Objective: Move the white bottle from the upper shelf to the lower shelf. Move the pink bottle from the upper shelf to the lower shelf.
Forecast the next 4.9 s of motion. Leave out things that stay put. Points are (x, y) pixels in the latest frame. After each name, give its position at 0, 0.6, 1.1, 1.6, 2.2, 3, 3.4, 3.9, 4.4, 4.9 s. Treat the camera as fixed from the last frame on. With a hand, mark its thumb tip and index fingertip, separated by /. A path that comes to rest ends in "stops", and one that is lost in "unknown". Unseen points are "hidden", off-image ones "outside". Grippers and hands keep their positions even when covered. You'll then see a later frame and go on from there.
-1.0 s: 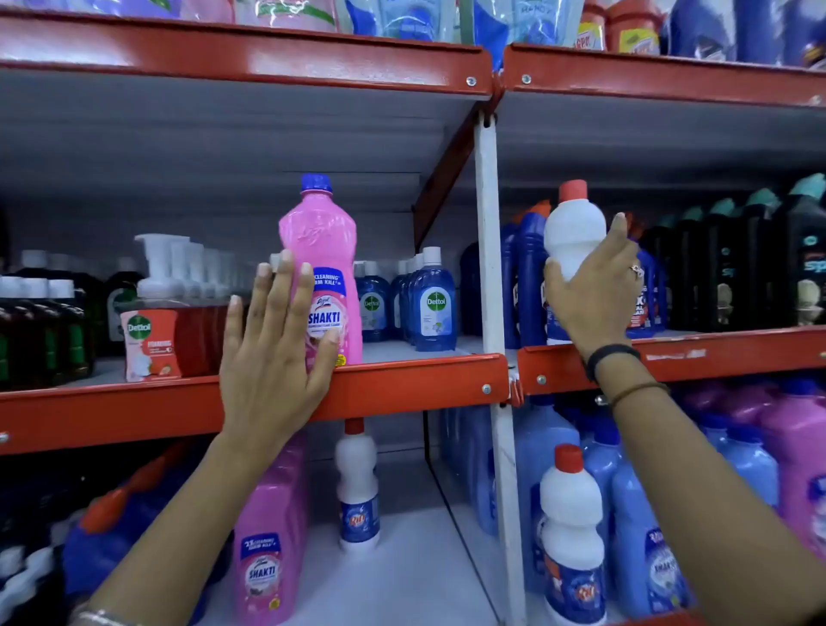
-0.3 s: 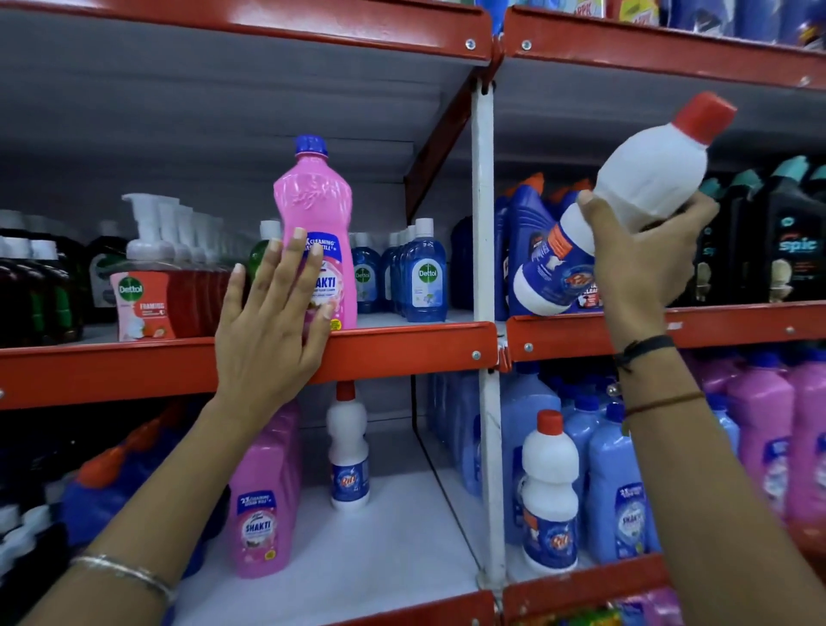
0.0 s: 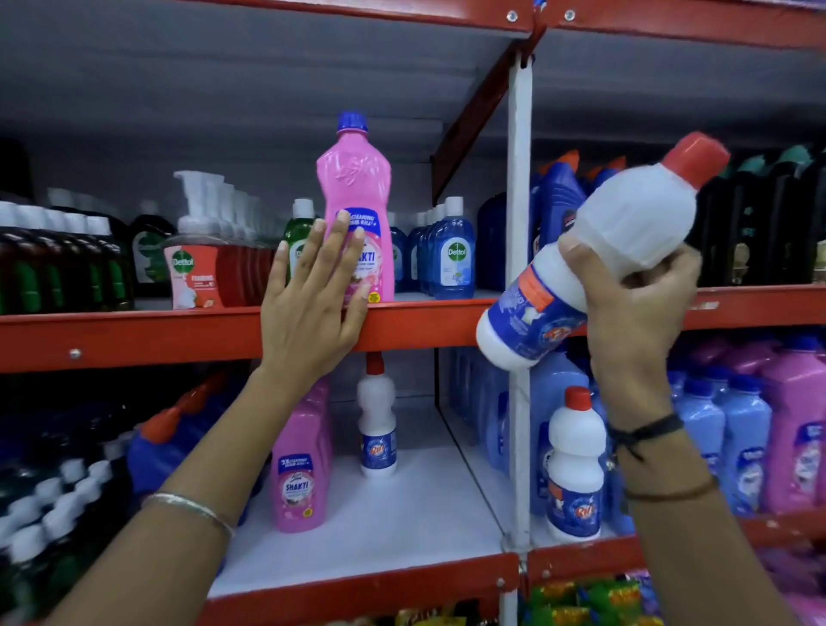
white bottle with red cap: (598, 256) (398, 443) (373, 442) (373, 440) (364, 430) stops
white bottle with red cap: (576, 465) (576, 465) (576, 465) (576, 465) (573, 458) (528, 441) (394, 462) (376, 472) stops
left hand: (359, 284)/(353, 227) (361, 284)/(351, 229) (363, 282)/(351, 230) (363, 283)/(351, 231) (363, 284)/(353, 229) (360, 283)/(350, 228) (362, 282)/(350, 227) (361, 281)/(351, 228) (342, 276)/(335, 222) (229, 289)/(205, 229)
right hand: (568, 236)/(637, 234) (369, 441)/(424, 414) (353, 440)/(395, 423) (348, 433)/(394, 423) (562, 446)/(582, 444) (498, 436)/(557, 406) (366, 459)/(415, 429) (349, 466)/(397, 440) (355, 455)/(408, 425) (310, 233)/(401, 198)

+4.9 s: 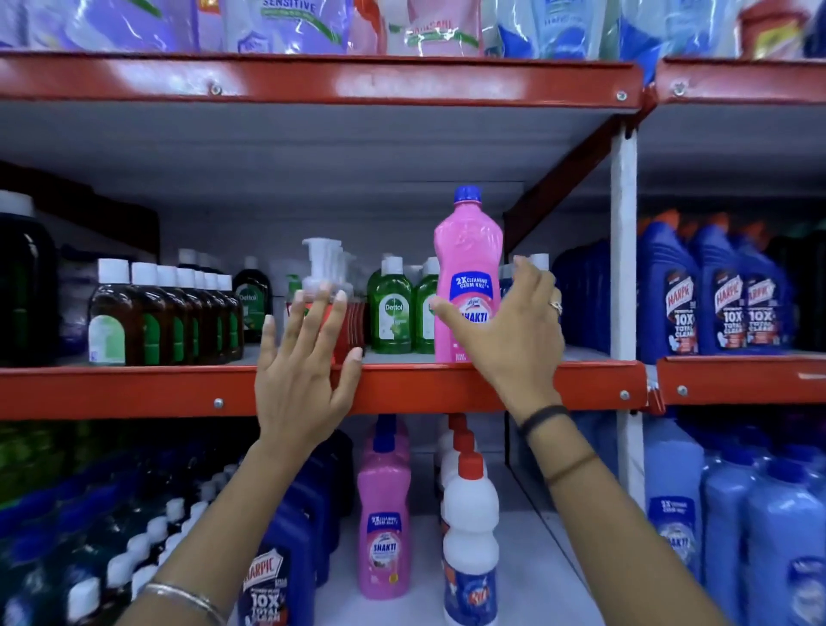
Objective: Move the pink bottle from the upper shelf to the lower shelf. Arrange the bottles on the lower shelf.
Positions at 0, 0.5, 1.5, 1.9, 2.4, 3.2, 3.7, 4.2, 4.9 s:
pink Shakti bottle with blue cap: (467, 276) (521, 252) (389, 542) (378, 543) stops
left hand: (353, 346)/(335, 291) (354, 347)/(340, 295) (351, 350)/(339, 297) (351, 351)/(339, 296) (348, 367)/(329, 315) (450, 562)/(457, 535) (444, 558)/(451, 528) (424, 583)/(432, 543) (329, 583)/(354, 524)
right hand: (435, 297)/(515, 263) (468, 258)/(525, 261) (346, 555)/(413, 529) (340, 554)/(406, 531) (355, 571)/(421, 534) (528, 560)/(494, 539) (539, 561)/(496, 545) (536, 600)/(505, 567) (432, 560)/(411, 540)

